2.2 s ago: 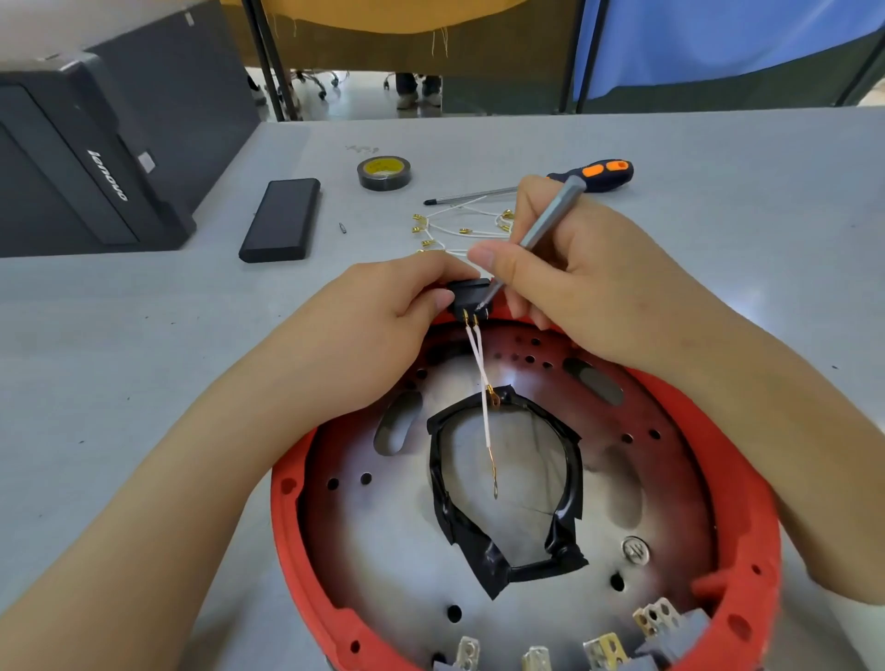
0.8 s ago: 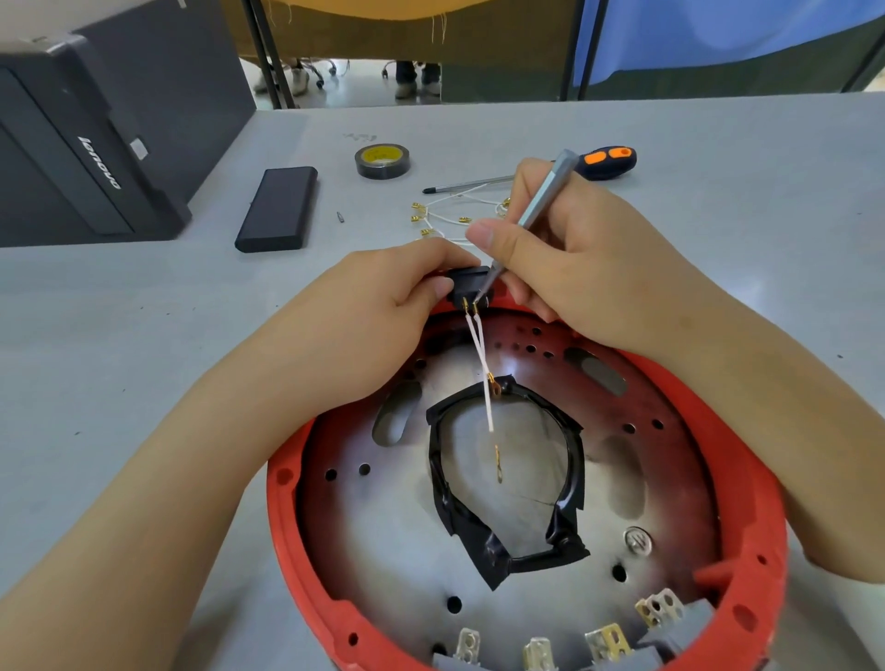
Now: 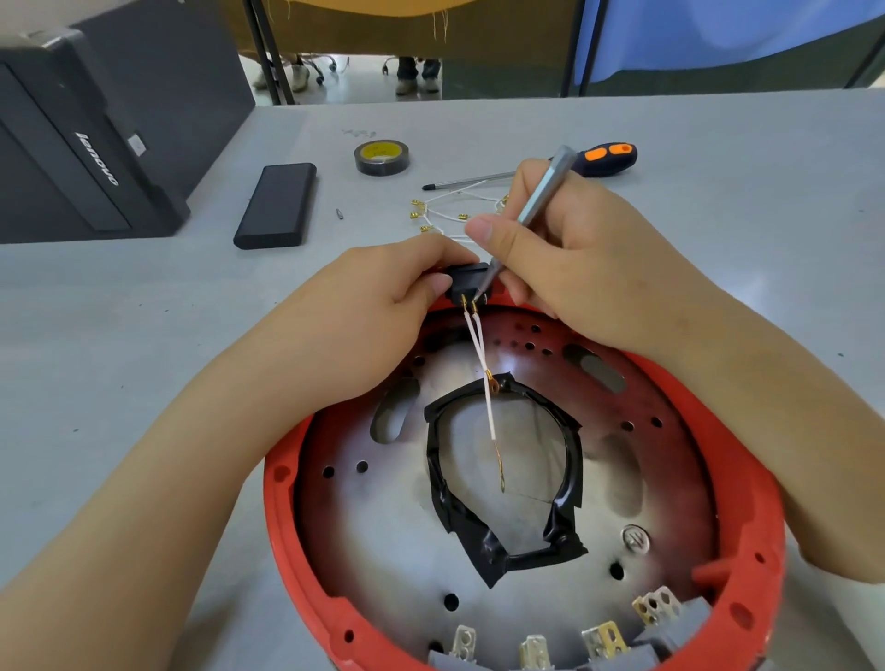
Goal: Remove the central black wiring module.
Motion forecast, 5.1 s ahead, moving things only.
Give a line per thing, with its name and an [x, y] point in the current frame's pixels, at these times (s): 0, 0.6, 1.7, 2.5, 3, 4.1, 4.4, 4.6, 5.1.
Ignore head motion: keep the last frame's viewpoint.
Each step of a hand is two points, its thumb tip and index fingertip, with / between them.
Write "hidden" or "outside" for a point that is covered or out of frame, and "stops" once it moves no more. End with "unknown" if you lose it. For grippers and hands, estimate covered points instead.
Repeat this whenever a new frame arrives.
slim silver precision screwdriver: [528, 216] [518, 213] [529, 233] [526, 356] [564, 344] [650, 178] [538, 194] [514, 182] [553, 117]
short white wire with brass terminals: [488, 397] [487, 398] [495, 445] [495, 445] [518, 398] [495, 223] [467, 237] [466, 238] [456, 237]
round red and metal appliance base: [521, 498] [518, 494] [517, 483] [518, 475] [523, 479] [520, 489] [527, 483] stops
left hand: [445, 270]/[493, 253] [441, 272]/[486, 258] [440, 272]/[480, 254] [440, 273]/[476, 250] [440, 271]/[473, 249] [469, 240]/[469, 210] [437, 257]/[454, 264] stops
right hand: [470, 209]/[512, 241] [464, 202]/[506, 233] [471, 221]/[473, 247] [459, 439]/[520, 396] [497, 381]/[546, 368] [546, 236]/[617, 211] [500, 229]/[520, 213] [482, 218]/[496, 200] [524, 28]/[488, 135]

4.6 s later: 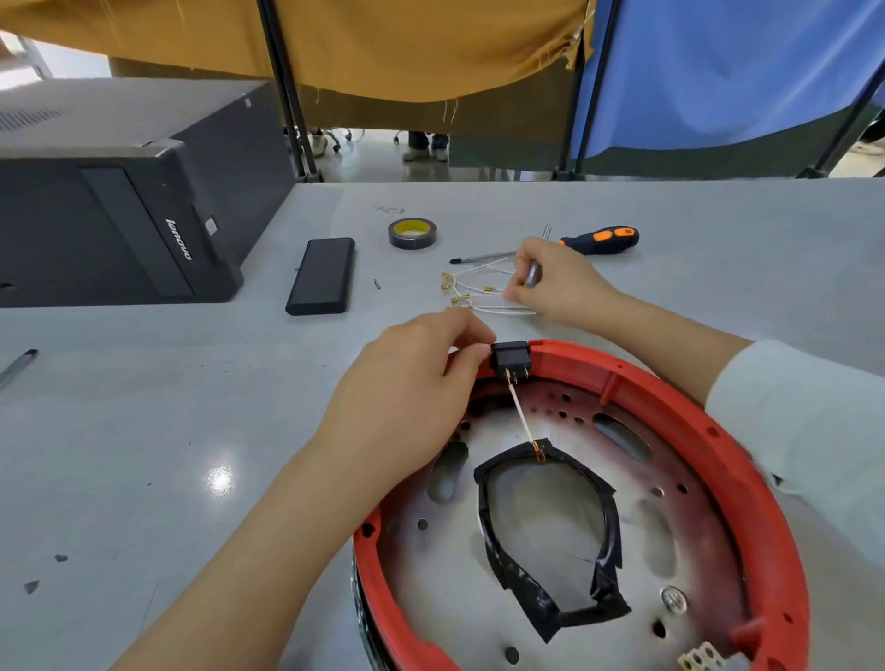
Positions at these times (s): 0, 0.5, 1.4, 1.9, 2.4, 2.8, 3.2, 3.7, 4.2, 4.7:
slim silver precision screwdriver: [536, 263] [587, 235] [575, 322] [569, 316] [572, 315] [574, 328] [568, 339] [577, 324] [556, 334] [571, 322]
round red and metal appliance base: [575, 544] [573, 546] [562, 551] stops
right hand: [507, 292]/[521, 278] [565, 174]/[532, 244] [524, 307]/[554, 336] [515, 292]/[560, 327] [513, 301]/[553, 320] [517, 310]/[568, 331] [518, 331]/[561, 349] [522, 308]/[564, 332] [504, 329]/[542, 349] [518, 305]/[554, 331]

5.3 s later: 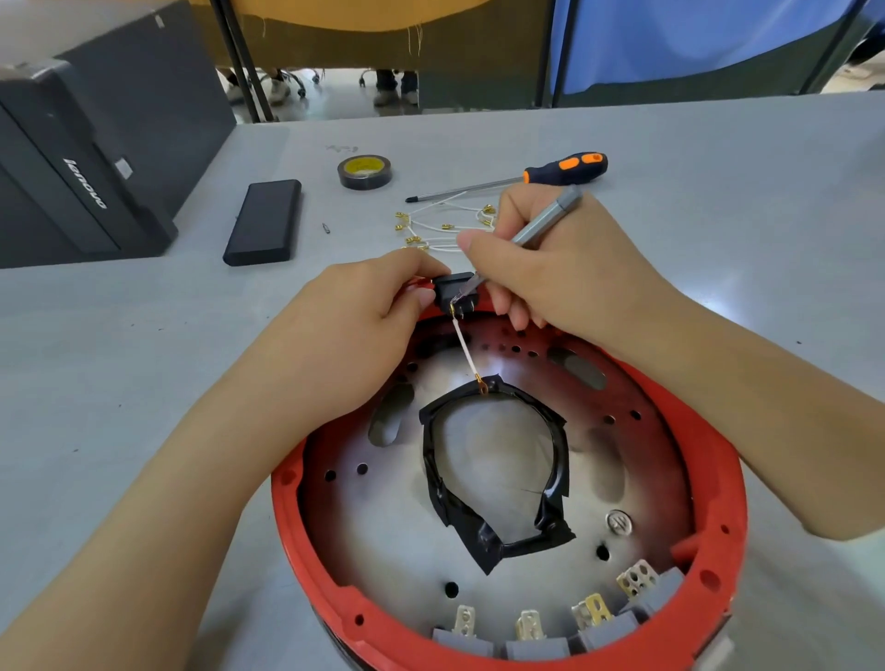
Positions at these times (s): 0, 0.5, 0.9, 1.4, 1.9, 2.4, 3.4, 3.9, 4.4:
slim silver precision screwdriver: [517, 244] [503, 262] [517, 239] [514, 246] [516, 237] [493, 269] [510, 239] [499, 227] [506, 231]
right hand: [458, 227]/[500, 253] [443, 252]/[486, 270] [458, 225]/[496, 250] [453, 235]/[491, 256] [457, 224]/[495, 254] [437, 261]/[483, 283] [440, 228]/[481, 256] [433, 209]/[483, 261] [432, 226]/[483, 255]

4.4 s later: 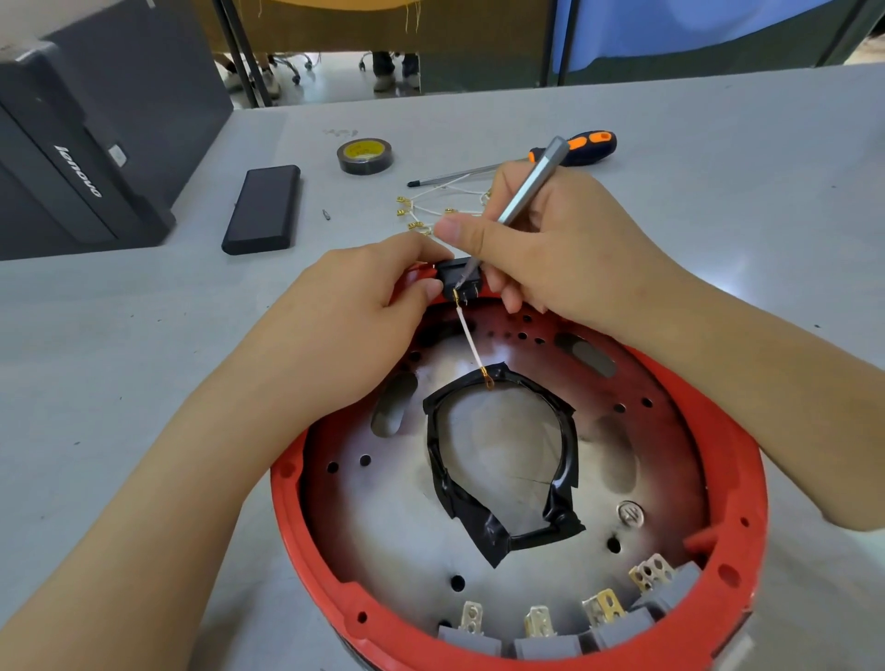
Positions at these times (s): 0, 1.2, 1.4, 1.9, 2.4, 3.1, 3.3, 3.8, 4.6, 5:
slim silver precision screwdriver: [512, 212] [513, 218] [516, 218] [515, 223] [537, 190] [540, 239] [537, 233] [524, 223] [512, 216] [517, 218]
right hand: [435, 208]/[488, 238] [440, 206]/[490, 244] [448, 205]/[499, 251] [442, 208]/[496, 248] [456, 180]/[511, 210] [479, 235]/[532, 245] [477, 227]/[532, 237] [474, 217]/[506, 235] [475, 189]/[502, 213] [472, 195]/[508, 218]

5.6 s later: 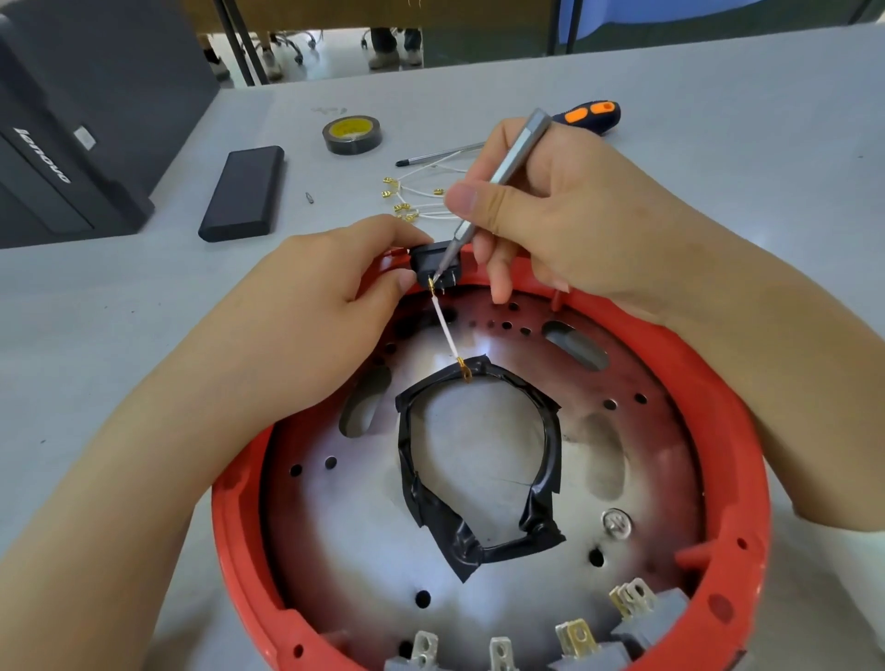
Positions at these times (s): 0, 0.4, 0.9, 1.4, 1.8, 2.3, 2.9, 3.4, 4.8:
right hand: [445, 188]/[473, 204] [449, 165]/[493, 201] [446, 175]/[489, 208] [441, 181]/[492, 214] [440, 184]/[494, 213] [447, 197]/[472, 212] [433, 186]/[477, 217] [451, 169]/[491, 206] [446, 176]/[491, 217]

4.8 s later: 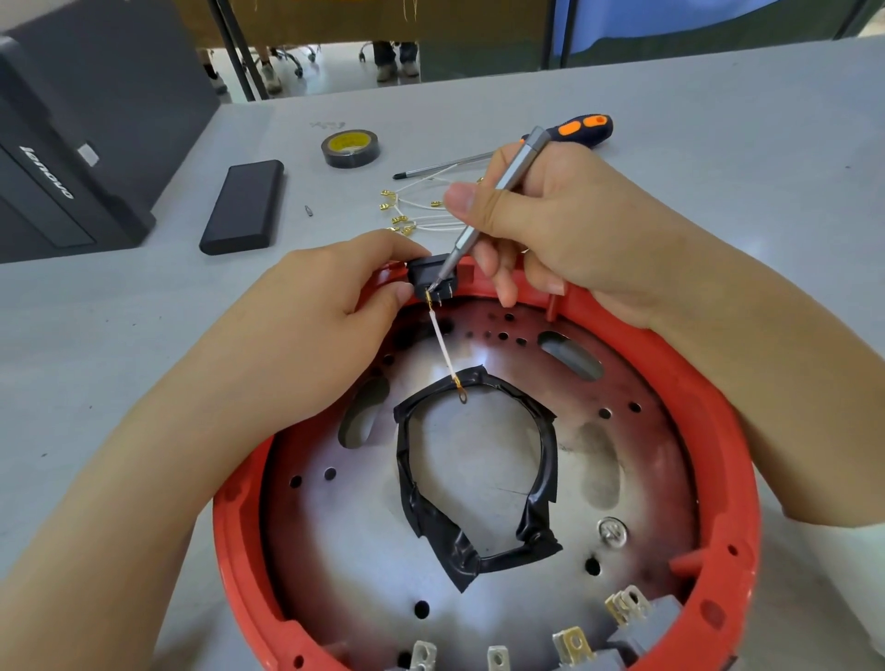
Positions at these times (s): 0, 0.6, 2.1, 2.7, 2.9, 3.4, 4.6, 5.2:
slim silver precision screwdriver: [489, 206] [503, 182] [434, 189] [428, 180] [424, 184] [403, 191] [469, 78] [498, 408]
short white wire with brass terminals: [442, 346] [445, 345] [452, 336] [450, 338] [451, 338] [452, 337] [489, 451] [484, 437]
round red and metal appliance base: [485, 483] [490, 482] [529, 468] [527, 470] [529, 470] [529, 470] [521, 463] [515, 461]
left hand: [410, 280]/[442, 257] [398, 270]/[437, 251] [394, 259]/[425, 262] [394, 261]/[426, 265] [395, 262]/[428, 261] [395, 261]/[428, 258] [395, 262]/[423, 269] [397, 264]/[428, 269]
right hand: [442, 192]/[486, 231] [461, 158]/[502, 199] [395, 163]/[415, 208] [392, 144]/[405, 199] [385, 152]/[394, 202] [357, 147]/[392, 217] [404, 107]/[432, 102] [471, 430]/[478, 392]

